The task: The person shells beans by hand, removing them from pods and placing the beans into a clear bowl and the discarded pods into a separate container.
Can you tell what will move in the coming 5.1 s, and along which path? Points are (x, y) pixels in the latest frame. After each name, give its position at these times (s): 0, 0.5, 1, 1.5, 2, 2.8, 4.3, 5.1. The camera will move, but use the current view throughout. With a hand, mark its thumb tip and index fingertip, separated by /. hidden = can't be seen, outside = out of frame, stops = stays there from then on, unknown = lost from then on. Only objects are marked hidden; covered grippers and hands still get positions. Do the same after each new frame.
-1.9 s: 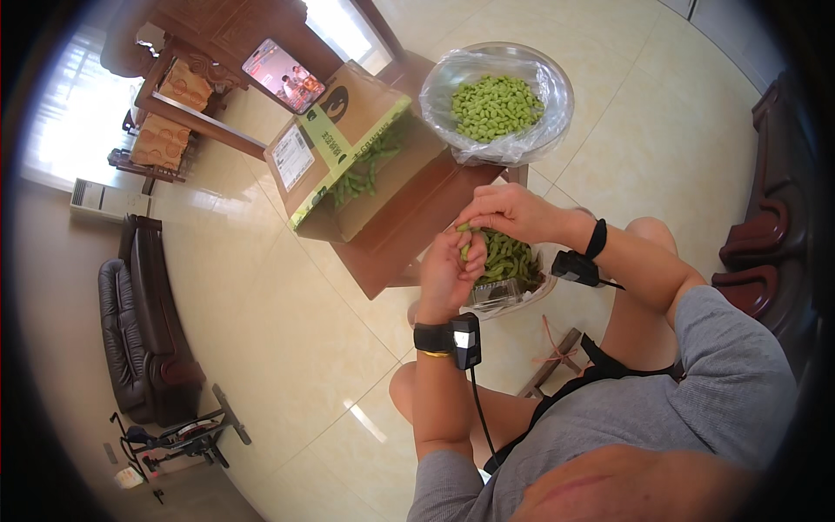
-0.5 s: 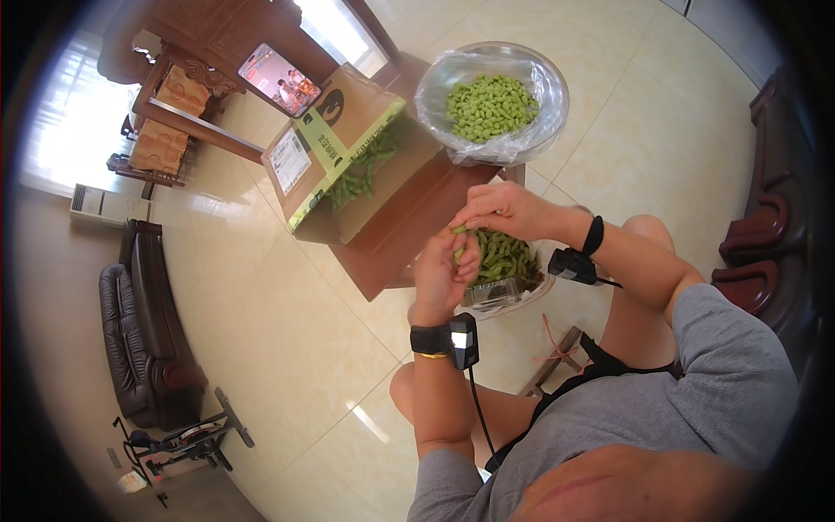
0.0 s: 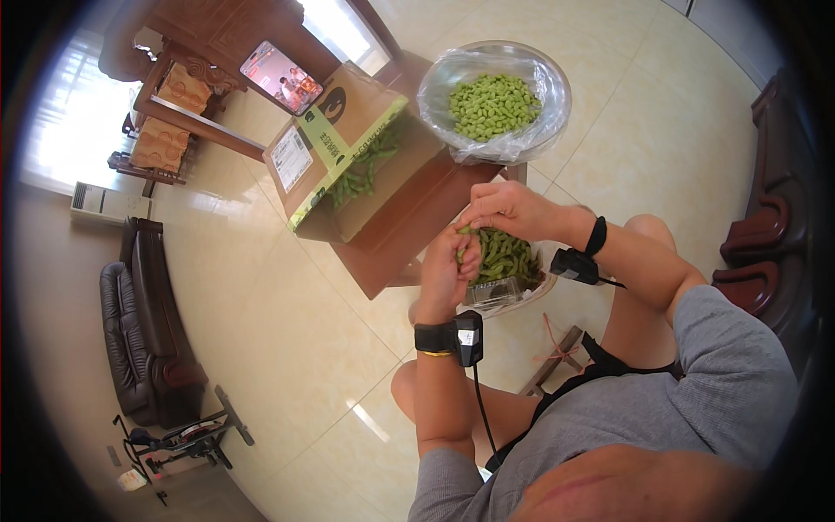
green bean pod: (465, 231) (463, 229) (458, 226) (458, 226) (460, 228) (468, 227) (482, 225) (486, 230)
left hand: (463, 233)/(469, 233) (459, 227)/(469, 232) (454, 227)/(460, 237) (454, 226)/(460, 234) (460, 228)/(467, 242) (472, 227)/(477, 231) (488, 231)/(496, 234) (488, 235)/(503, 232)
right hand: (478, 222)/(462, 221) (474, 224)/(461, 220) (476, 226)/(454, 217) (476, 222)/(456, 214) (476, 228)/(459, 219) (475, 218)/(463, 223) (481, 217)/(488, 217) (487, 219)/(491, 221)

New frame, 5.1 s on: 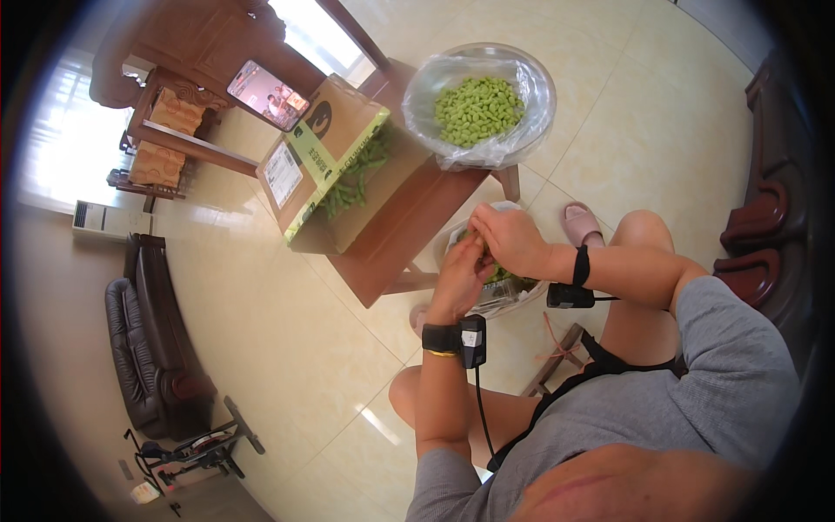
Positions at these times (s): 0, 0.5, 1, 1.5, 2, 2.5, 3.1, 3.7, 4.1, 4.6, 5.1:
green bean pod: hidden hidden hidden hidden hidden hidden (457, 256) (465, 244) (466, 247) (473, 248) (477, 239)
left hand: (479, 239)/(494, 236) (480, 237)/(492, 234) (467, 232)/(480, 237) (482, 237)/(483, 227) (473, 234)/(482, 235) (474, 239)/(482, 240) (454, 234)/(457, 231) (460, 238)/(467, 242) (459, 242)/(466, 244) (469, 243)/(473, 251) (476, 243)/(481, 246)
right hand: (477, 224)/(481, 225) (477, 218)/(481, 220) (468, 215)/(469, 224) (476, 219)/(467, 230) (473, 225)/(469, 223) (475, 223)/(472, 221) (474, 215)/(467, 214) (471, 225)/(464, 223) (474, 231)/(479, 230) (470, 230)/(481, 244) (468, 221)/(481, 239)

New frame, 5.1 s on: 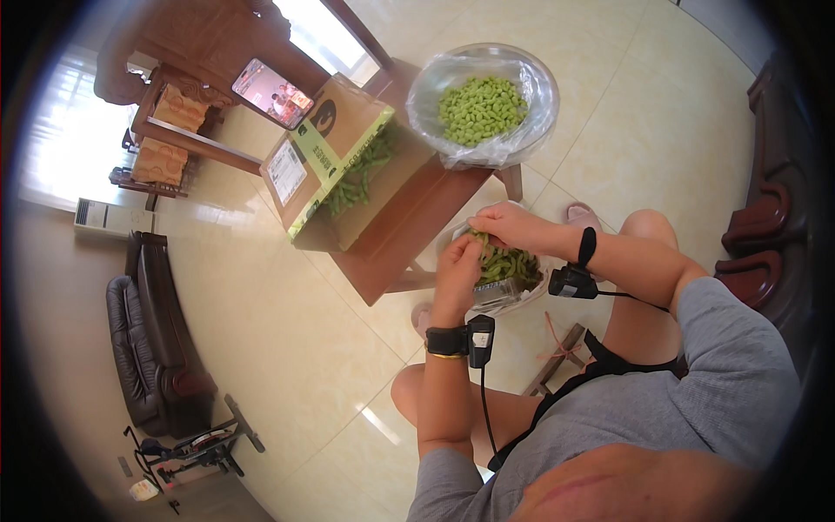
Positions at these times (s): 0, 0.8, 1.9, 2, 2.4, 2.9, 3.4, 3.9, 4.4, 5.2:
handful of shelled beans: hidden (456, 246) (458, 244) (458, 243) (456, 245) (452, 246) (449, 248) (429, 250) (399, 264) (402, 281)
left hand: (480, 241)/(484, 244) (473, 240)/(470, 232) (472, 236)/(474, 229) (470, 236)/(473, 229) (467, 234)/(474, 227) (471, 235)/(484, 230) (441, 228)/(447, 222) (403, 240)/(418, 231) (355, 263)/(389, 241) (356, 290)/(402, 256)
right hand: (471, 220)/(484, 237) (474, 224)/(484, 235) (474, 228)/(483, 234) (473, 228)/(481, 234) (474, 229)/(483, 233) (483, 233)/(482, 236) (478, 212)/(491, 217) (493, 221)/(492, 223) (419, 226)/(410, 218) (415, 234)/(406, 240)

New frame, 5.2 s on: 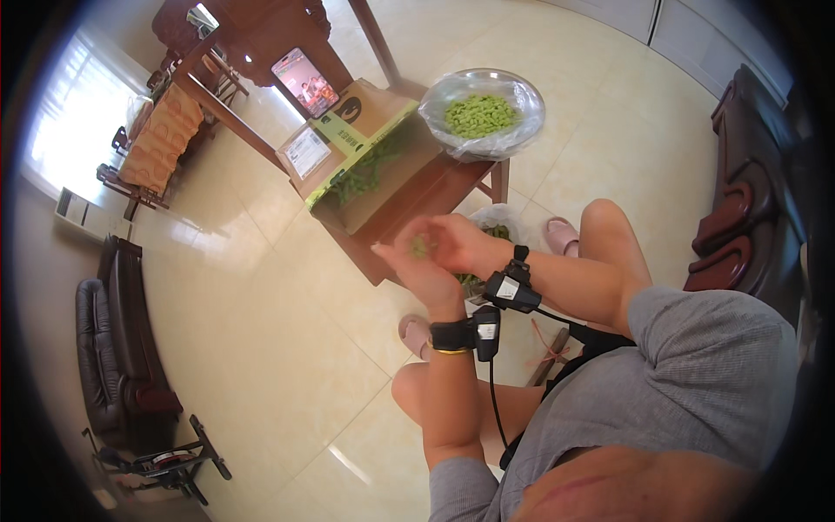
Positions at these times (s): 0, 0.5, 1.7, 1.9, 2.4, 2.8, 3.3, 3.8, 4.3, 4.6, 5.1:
handful of shelled beans: (419, 245) (472, 243) hidden hidden hidden hidden hidden hidden hidden hidden hidden
handful of green bean pods: hidden hidden hidden hidden hidden hidden (475, 223) (496, 220) (495, 223) (489, 217) (492, 208)
left hand: (375, 252)/(419, 224) (446, 223)/(464, 196) (385, 246)/(421, 229) (387, 245)/(423, 228) (391, 243)/(425, 226) (410, 215)/(443, 205) (441, 210)/(439, 208) (478, 210)/(469, 206) (443, 219)/(443, 216) (428, 210)/(432, 214) (444, 221)/(446, 228)
right hand: (423, 218)/(415, 224) (460, 235)/(451, 234) (369, 178)/(388, 169) (360, 194)/(367, 182) (368, 179)/(364, 176) (391, 144)/(388, 142) (466, 206)/(454, 216) (477, 196)/(480, 213) (473, 208)/(473, 219) (470, 202)/(469, 215) (476, 205)/(468, 208)

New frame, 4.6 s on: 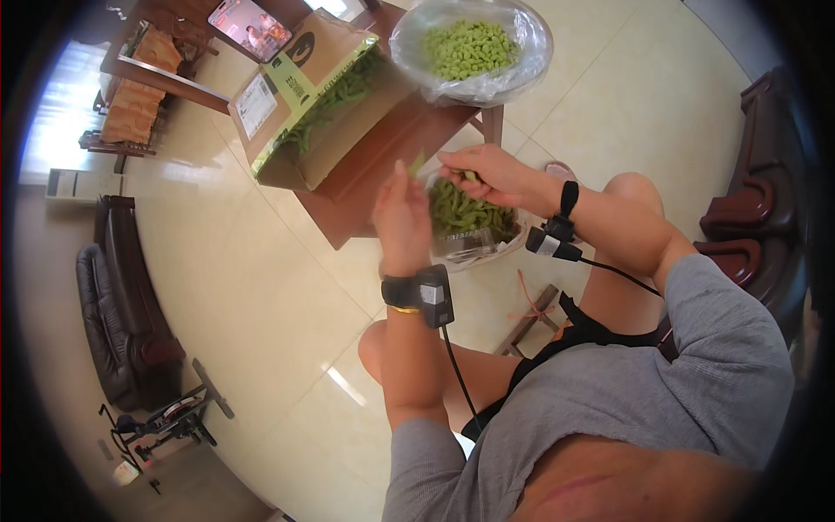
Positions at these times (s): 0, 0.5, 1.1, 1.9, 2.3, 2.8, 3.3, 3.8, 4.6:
handful of green bean pods: (470, 176) (475, 163) (465, 176) (482, 161) (484, 161) (482, 167) (482, 162) (482, 160) (475, 168)
green bean pod: (416, 166) (439, 181) (442, 186) (446, 176) (448, 176) (447, 180) (447, 176) (447, 175) (435, 173)
left hand: (394, 168)/(400, 171) (415, 178)/(419, 185) (424, 177)/(428, 185) (430, 182)/(432, 202) (435, 181)/(436, 198) (435, 185)/(431, 199) (426, 182)/(445, 189) (428, 181)/(454, 179) (435, 183)/(436, 191)
right hand: (446, 158)/(445, 171) (456, 160)/(446, 160) (450, 188)/(442, 178) (459, 165)/(454, 170) (462, 164)/(455, 169) (460, 168)/(454, 169) (459, 165)/(455, 167) (461, 163)/(455, 164) (453, 164)/(450, 169)

